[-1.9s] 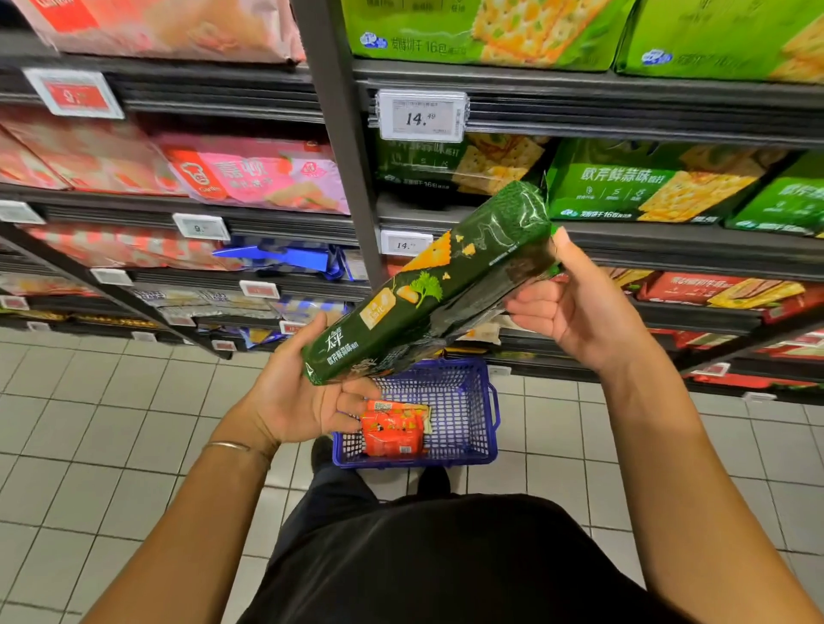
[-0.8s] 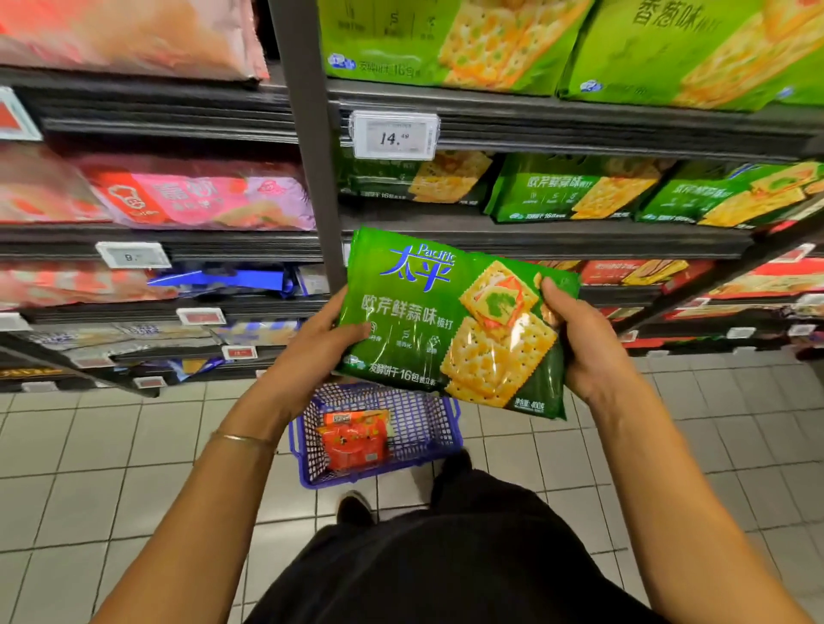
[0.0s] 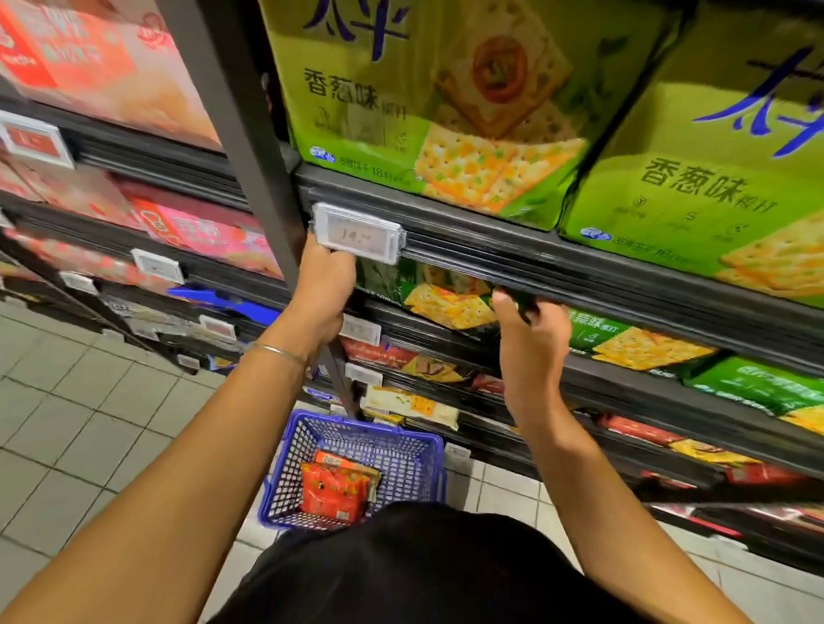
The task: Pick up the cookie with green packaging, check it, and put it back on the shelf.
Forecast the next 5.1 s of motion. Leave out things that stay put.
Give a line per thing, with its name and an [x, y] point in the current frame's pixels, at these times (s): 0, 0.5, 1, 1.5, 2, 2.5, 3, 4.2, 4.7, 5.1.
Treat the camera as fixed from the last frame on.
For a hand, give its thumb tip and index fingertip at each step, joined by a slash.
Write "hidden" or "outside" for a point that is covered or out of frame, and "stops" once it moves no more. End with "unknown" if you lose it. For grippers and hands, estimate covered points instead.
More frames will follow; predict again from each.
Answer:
dark green cracker pack: [431, 286] [425, 293] [416, 296] [409, 292] stops
dark green cracker pack: [637, 342] [637, 342] [637, 342] [637, 342] [637, 342] [615, 341] [612, 348] [603, 357] [606, 363] [601, 372]
left hand: [354, 251]/[358, 230] [359, 265]/[340, 246] [357, 280]/[355, 273] [412, 319]/[405, 306] [458, 311]/[463, 311] [559, 357]/[518, 322] [572, 363]/[524, 327] [508, 301]/[511, 352] [499, 298]/[490, 322] [496, 304]/[496, 321]
right hand: [498, 295]/[502, 312] [488, 309]/[499, 316] [475, 319]/[485, 306] [493, 345]/[502, 322] [503, 348]/[507, 326] [676, 369]/[707, 362] [663, 367]/[688, 358] [613, 358]/[582, 359] [618, 377]/[582, 359] [607, 390]/[574, 370]

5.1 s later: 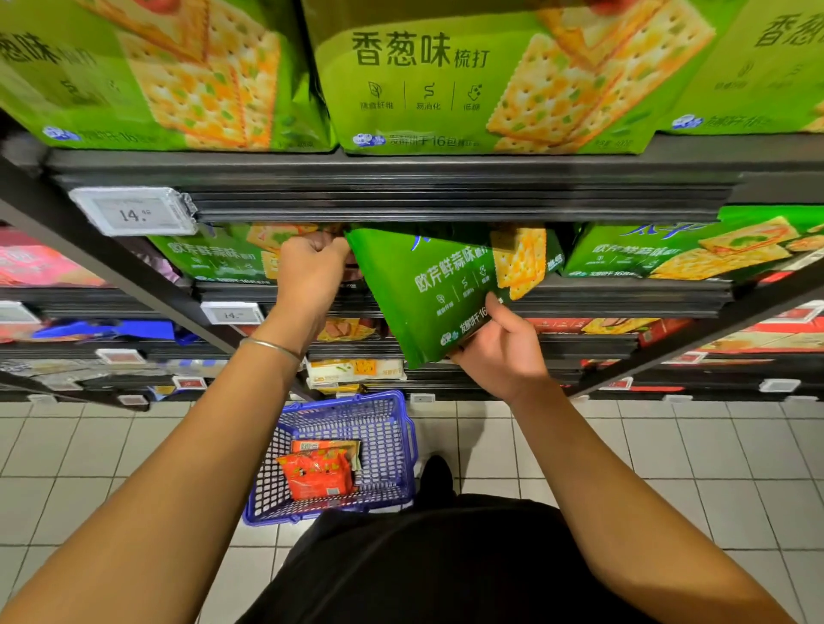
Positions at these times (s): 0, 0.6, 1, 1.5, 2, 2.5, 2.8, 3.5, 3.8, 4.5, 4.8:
dark green cracker pack: [453, 280] [409, 307] [381, 373] [363, 582] outside outside outside outside outside outside outside
left hand: [347, 245]/[341, 261] [377, 330]/[354, 300] [301, 399]/[302, 361] [129, 561]/[251, 523] outside/[333, 604] outside outside outside outside outside outside
right hand: [477, 297]/[449, 287] [460, 338]/[448, 336] [520, 333]/[470, 328] [569, 526]/[552, 531] [631, 551]/[592, 547] [575, 565]/[532, 596] [538, 578]/outside [526, 568]/[486, 567] [608, 559]/[515, 537] [674, 577]/[593, 516] outside/[619, 571]

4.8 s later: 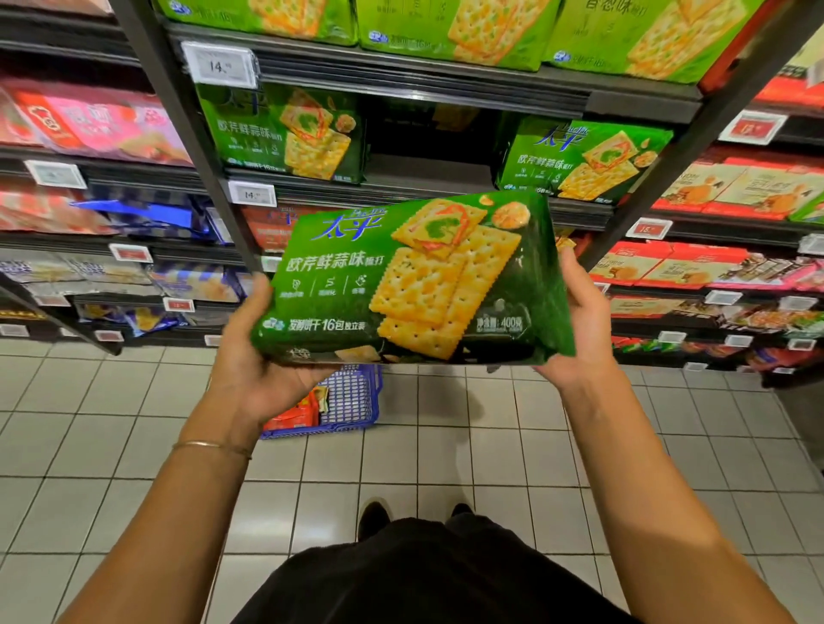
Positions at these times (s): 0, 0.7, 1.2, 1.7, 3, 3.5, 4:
dark green cracker pack: [412, 279] [405, 296] [414, 317] [410, 322] [480, 317] [411, 330] [399, 332]
left hand: [278, 272]/[342, 279] [353, 354]/[394, 362] [285, 296]/[330, 308] [299, 273]/[332, 286] [491, 419]/[453, 291] [427, 345]/[376, 273] [382, 307]/[353, 267]
right hand: [544, 251]/[506, 246] [493, 203]/[479, 230] [506, 263]/[481, 268] [486, 309]/[454, 313] [437, 330]/[405, 327] [405, 356]/[381, 386] [398, 361]/[379, 394]

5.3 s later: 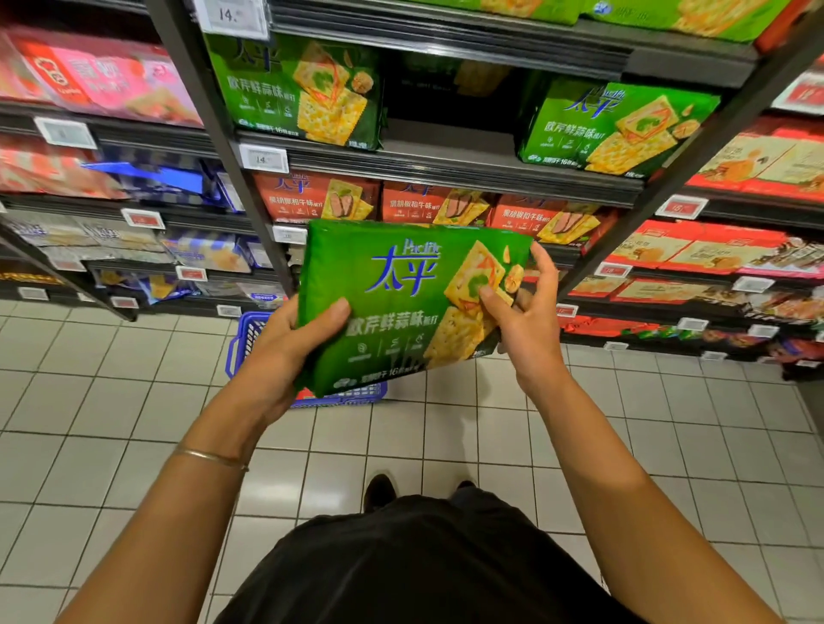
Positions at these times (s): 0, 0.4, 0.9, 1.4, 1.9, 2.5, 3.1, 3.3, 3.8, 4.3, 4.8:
dark green cracker pack: [412, 302] [422, 276] [446, 177] outside hidden hidden outside [450, 205] [447, 171] [459, 130] [446, 121]
left hand: [348, 306]/[360, 293] [298, 284]/[351, 295] [330, 231]/[377, 232] outside unknown
right hand: [484, 289]/[526, 251] [556, 217]/[538, 197] [583, 84]/[566, 72] outside unknown

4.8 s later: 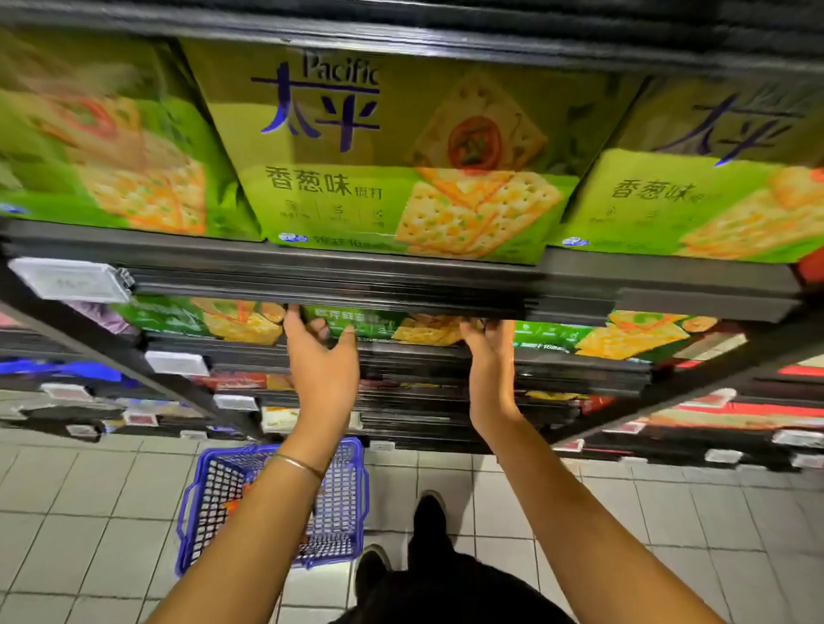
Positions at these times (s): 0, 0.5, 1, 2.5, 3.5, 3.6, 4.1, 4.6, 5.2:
dark green cracker pack: [393, 325] [410, 329] stops
dark green cracker pack: [615, 335] [605, 336] [594, 331] [596, 335] [620, 414] [617, 434] [603, 480] outside outside
left hand: [347, 330]/[307, 306] [474, 362]/[467, 332] [529, 343]/[499, 331] [515, 338]/[513, 347] [509, 340]/[533, 377] [526, 375]/[535, 397] [510, 425]/[479, 399] outside outside
right hand: [460, 325]/[469, 303] [655, 350]/[674, 343] [640, 315]/[687, 307] [673, 339]/[637, 347] [681, 457]/[655, 422] [685, 485]/[652, 443] outside/[731, 463] outside outside

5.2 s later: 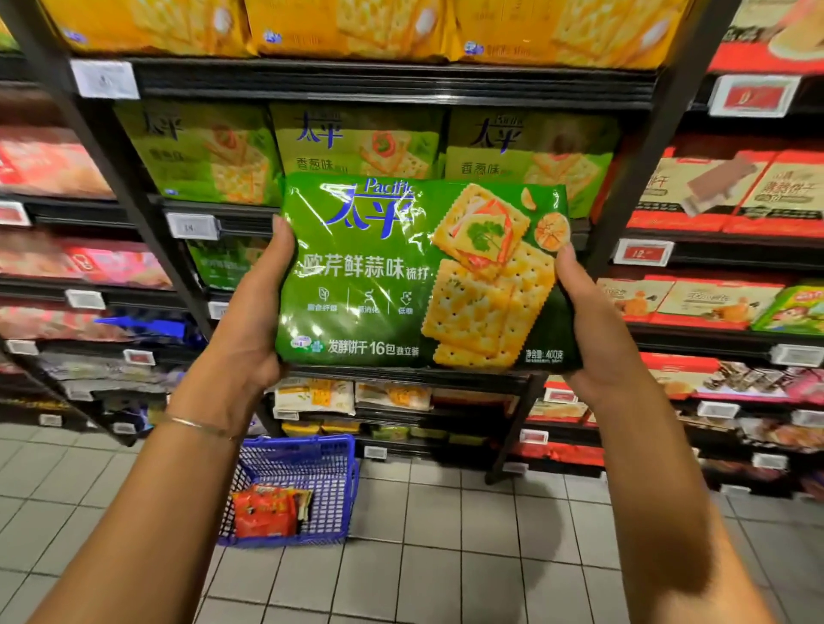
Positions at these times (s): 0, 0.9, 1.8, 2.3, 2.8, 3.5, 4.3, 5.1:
dark green cracker pack: [425, 274] [412, 298] [399, 300] [412, 331] [403, 351] [386, 395] [349, 393] [372, 431]
left hand: [284, 219]/[345, 233] [261, 242]/[333, 260] [272, 250]/[319, 257] [307, 279]/[343, 297] [307, 310]/[338, 325] [306, 366]/[329, 374] [271, 339]/[324, 332] [317, 494]/[331, 413]
right hand: [556, 246]/[513, 246] [533, 295]/[526, 289] [522, 296]/[491, 301] [538, 292]/[499, 289] [502, 321]/[487, 312] [469, 371]/[466, 357] [414, 426]/[385, 429] [438, 400]/[425, 388]

